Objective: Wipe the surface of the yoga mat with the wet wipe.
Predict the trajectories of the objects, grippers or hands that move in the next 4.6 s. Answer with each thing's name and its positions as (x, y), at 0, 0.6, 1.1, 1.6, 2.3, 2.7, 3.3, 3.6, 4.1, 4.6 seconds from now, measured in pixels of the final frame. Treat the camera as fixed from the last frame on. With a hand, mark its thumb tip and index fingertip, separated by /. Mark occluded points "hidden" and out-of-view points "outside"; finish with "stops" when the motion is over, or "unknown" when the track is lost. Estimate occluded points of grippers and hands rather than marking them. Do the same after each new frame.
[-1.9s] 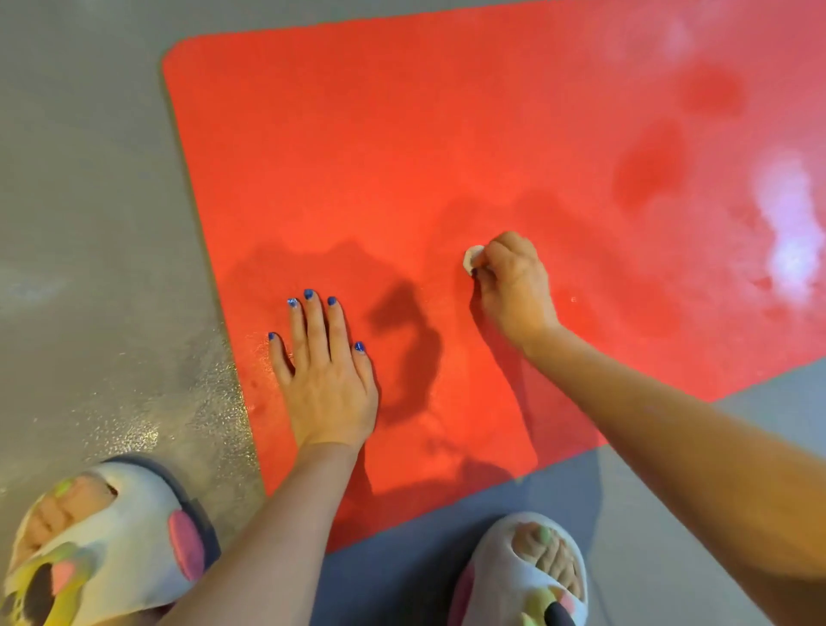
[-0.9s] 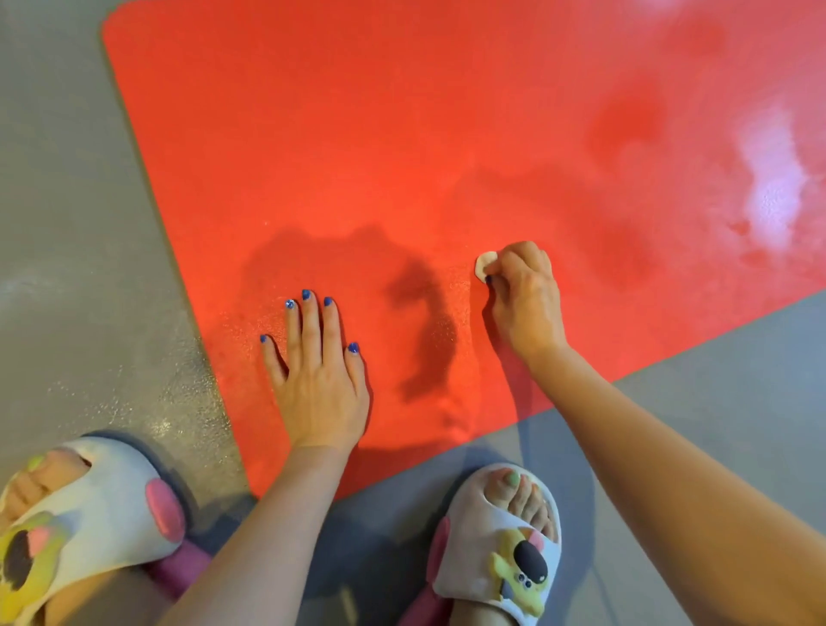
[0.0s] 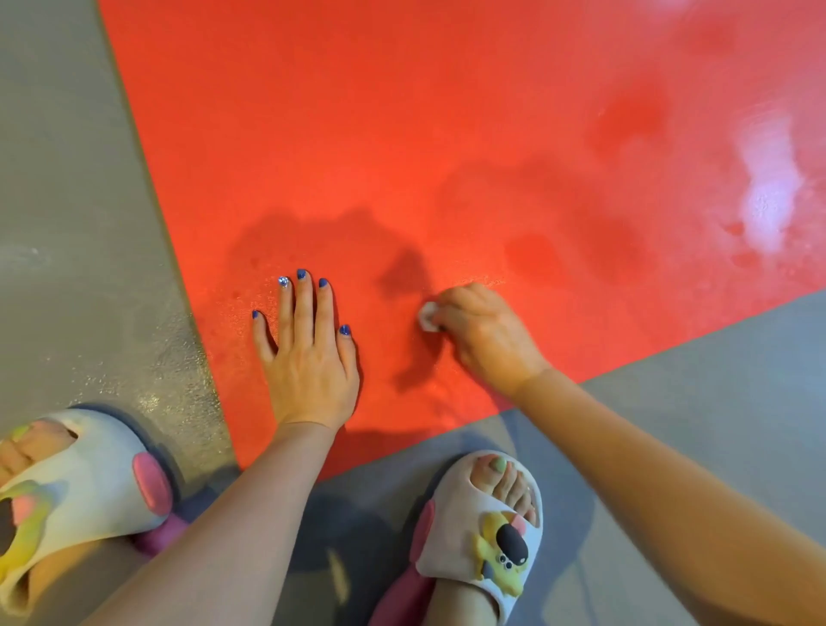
small white wet wipe: (429, 316) (521, 324) (501, 355) (479, 367) (440, 409) (494, 386) (504, 348) (610, 286) (587, 268) outside
left hand: (336, 330)/(315, 282) (338, 327)/(316, 280) (337, 330)/(314, 282) (351, 353)/(328, 306) (349, 353)/(327, 307) (351, 354)/(327, 307) (378, 362)/(355, 313) (377, 364)/(355, 313) (377, 365)/(357, 318) (384, 401)/(368, 344)
right hand: (457, 322)/(437, 326) (540, 332)/(521, 314) (519, 347)/(506, 354) (498, 369)/(484, 368) (469, 399)/(451, 411) (511, 384)/(498, 387) (518, 356)/(512, 360) (620, 298)/(614, 302) (603, 276)/(594, 273) outside

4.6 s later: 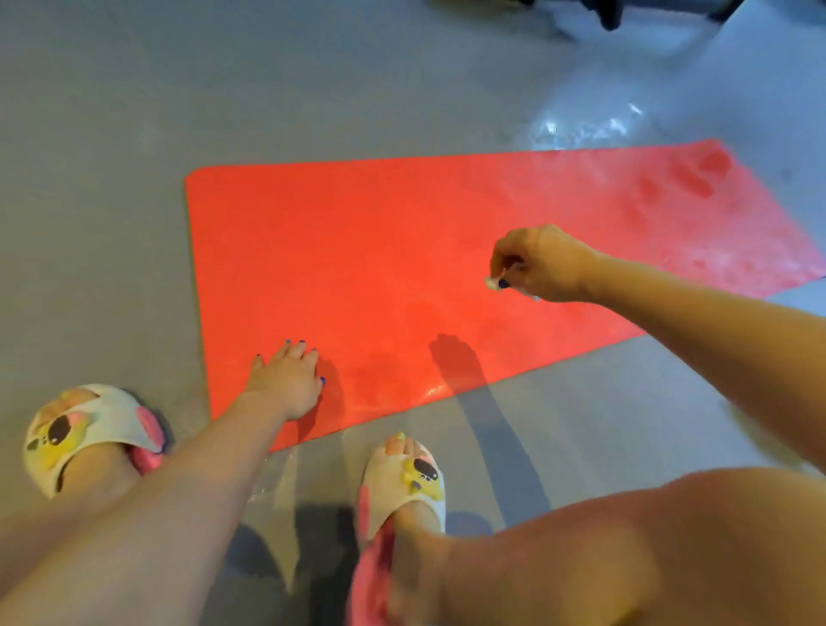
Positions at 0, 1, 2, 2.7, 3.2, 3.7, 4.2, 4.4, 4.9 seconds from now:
small white wet wipe: (494, 283) (524, 291) (470, 278) (401, 307) (374, 289) (424, 275) (412, 251) (362, 253) (403, 239)
left hand: (318, 374)/(313, 347) (383, 403)/(367, 386) (398, 303)/(383, 300) (355, 294)/(330, 279) (354, 296)/(330, 280) (351, 282)/(326, 270) stops
right hand: (508, 277)/(497, 276) (519, 277)/(512, 281) (481, 279)/(469, 274) (412, 310)/(402, 309) (387, 293)/(379, 290) (435, 277)/(429, 274) (419, 250)/(414, 252) (375, 258)/(364, 256) (412, 239)/(406, 239)

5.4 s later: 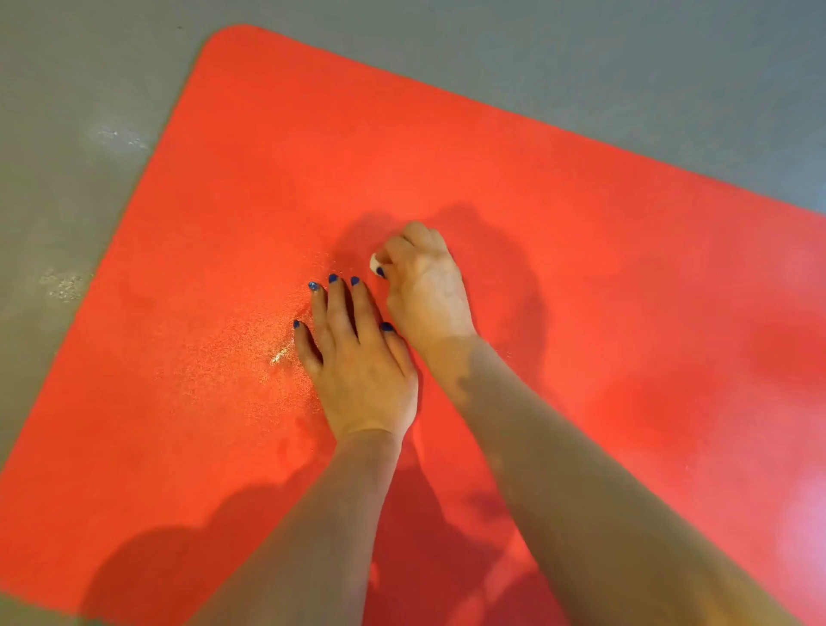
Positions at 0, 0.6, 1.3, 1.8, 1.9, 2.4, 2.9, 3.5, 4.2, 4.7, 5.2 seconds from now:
small white wet wipe: (377, 263) (369, 216) (474, 285) (468, 230) (476, 233) (527, 255) (447, 127) (399, 98) (515, 121) (535, 138) (506, 153)
left hand: (377, 330)/(348, 287) (375, 330)/(347, 287) (398, 298)/(372, 251) stops
right hand: (401, 276)/(384, 273) (398, 222)/(381, 222) (492, 282)/(480, 285) (484, 226)/(477, 235) (493, 231)/(482, 236) (542, 251)/(535, 257) (456, 132)/(456, 139) (416, 103)/(409, 102) (526, 127)/(518, 132) (547, 149)/(536, 151) (517, 157)/(510, 166)

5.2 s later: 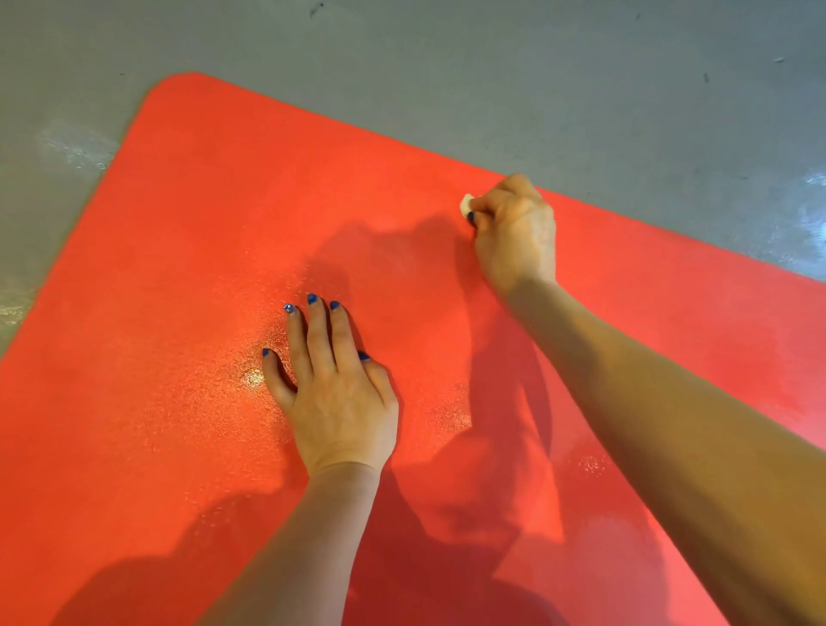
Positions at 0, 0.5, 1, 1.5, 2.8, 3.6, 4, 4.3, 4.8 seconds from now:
small white wet wipe: (467, 205) (463, 201) (585, 206) (564, 234) (480, 211) (636, 255) (552, 282) (522, 313) (539, 350)
left hand: (356, 359)/(326, 311) (355, 359)/(325, 310) (353, 358)/(324, 311) (353, 360)/(325, 311) (445, 378)/(427, 326) (451, 379)/(430, 326) (449, 380)/(429, 327) (449, 380)/(431, 327) (438, 390)/(425, 338)
right hand: (478, 210)/(472, 218) (477, 208)/(473, 212) (598, 219)/(595, 220) (577, 251)/(572, 252) (494, 218)/(486, 219) (654, 269)/(644, 270) (574, 296)/(564, 295) (537, 328)/(527, 327) (559, 381)/(530, 346)

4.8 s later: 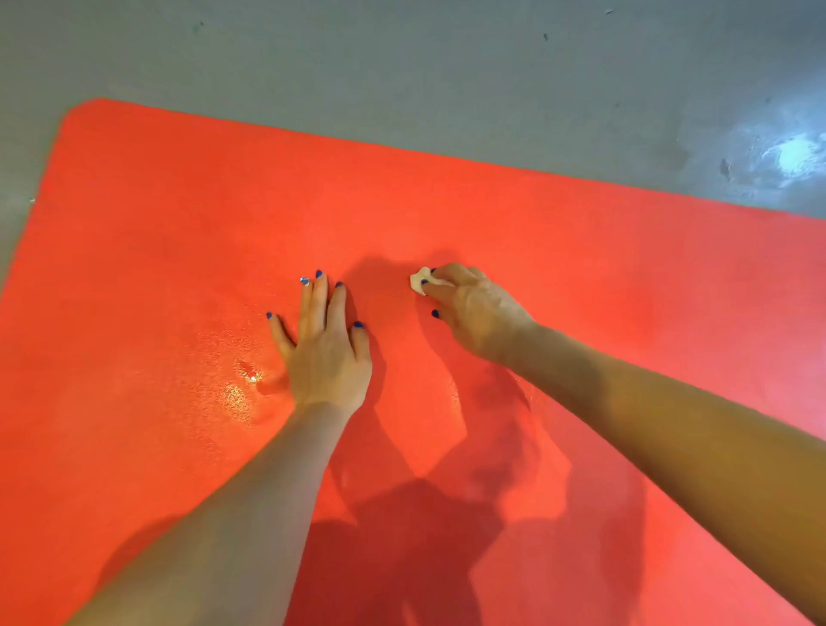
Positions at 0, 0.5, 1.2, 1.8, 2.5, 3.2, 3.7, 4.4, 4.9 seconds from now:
small white wet wipe: (423, 280) (417, 286) (355, 293) (372, 320) (390, 339) (429, 273) (455, 286) (479, 343) (397, 331)
left hand: (347, 326)/(332, 288) (342, 358)/(322, 316) (342, 358)/(324, 317) (342, 357)/(320, 315) (343, 359)/(322, 315) (341, 357)/(320, 315) (343, 358)/(321, 316) (321, 422)/(312, 374) (319, 421)/(307, 371)
right hand: (442, 302)/(417, 279) (424, 289)/(419, 278) (379, 295)/(366, 304) (394, 316)/(381, 323) (403, 328)/(393, 336) (447, 270)/(438, 278) (482, 292)/(463, 290) (500, 353)/(486, 343) (412, 337)/(404, 339)

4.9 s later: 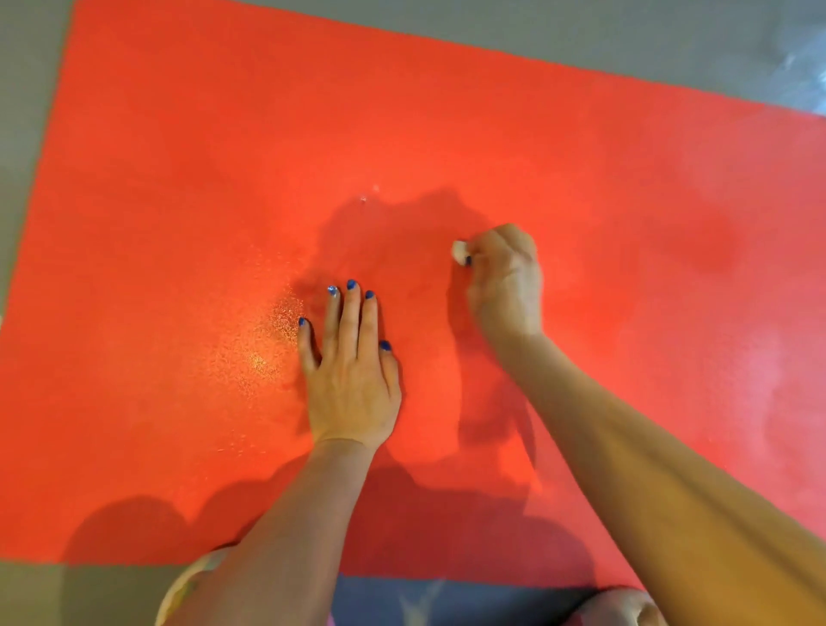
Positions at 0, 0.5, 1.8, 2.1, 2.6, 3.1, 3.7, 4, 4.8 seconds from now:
small white wet wipe: (461, 252) (452, 343) (571, 275) (476, 333) (556, 321) (491, 281) (395, 418) (413, 397) (449, 496)
left hand: (376, 347)/(361, 296) (376, 345)/(351, 295) (373, 344)/(350, 296) (371, 344)/(350, 297) (354, 387)/(330, 341) (354, 398)/(331, 349) stops
right hand: (480, 257)/(467, 261) (470, 333)/(458, 344) (592, 274)/(585, 285) (493, 332)/(483, 340) (581, 332)/(564, 331) (515, 290)/(502, 288) (428, 416)/(407, 424) (438, 411)/(415, 410) (463, 486)/(451, 489)

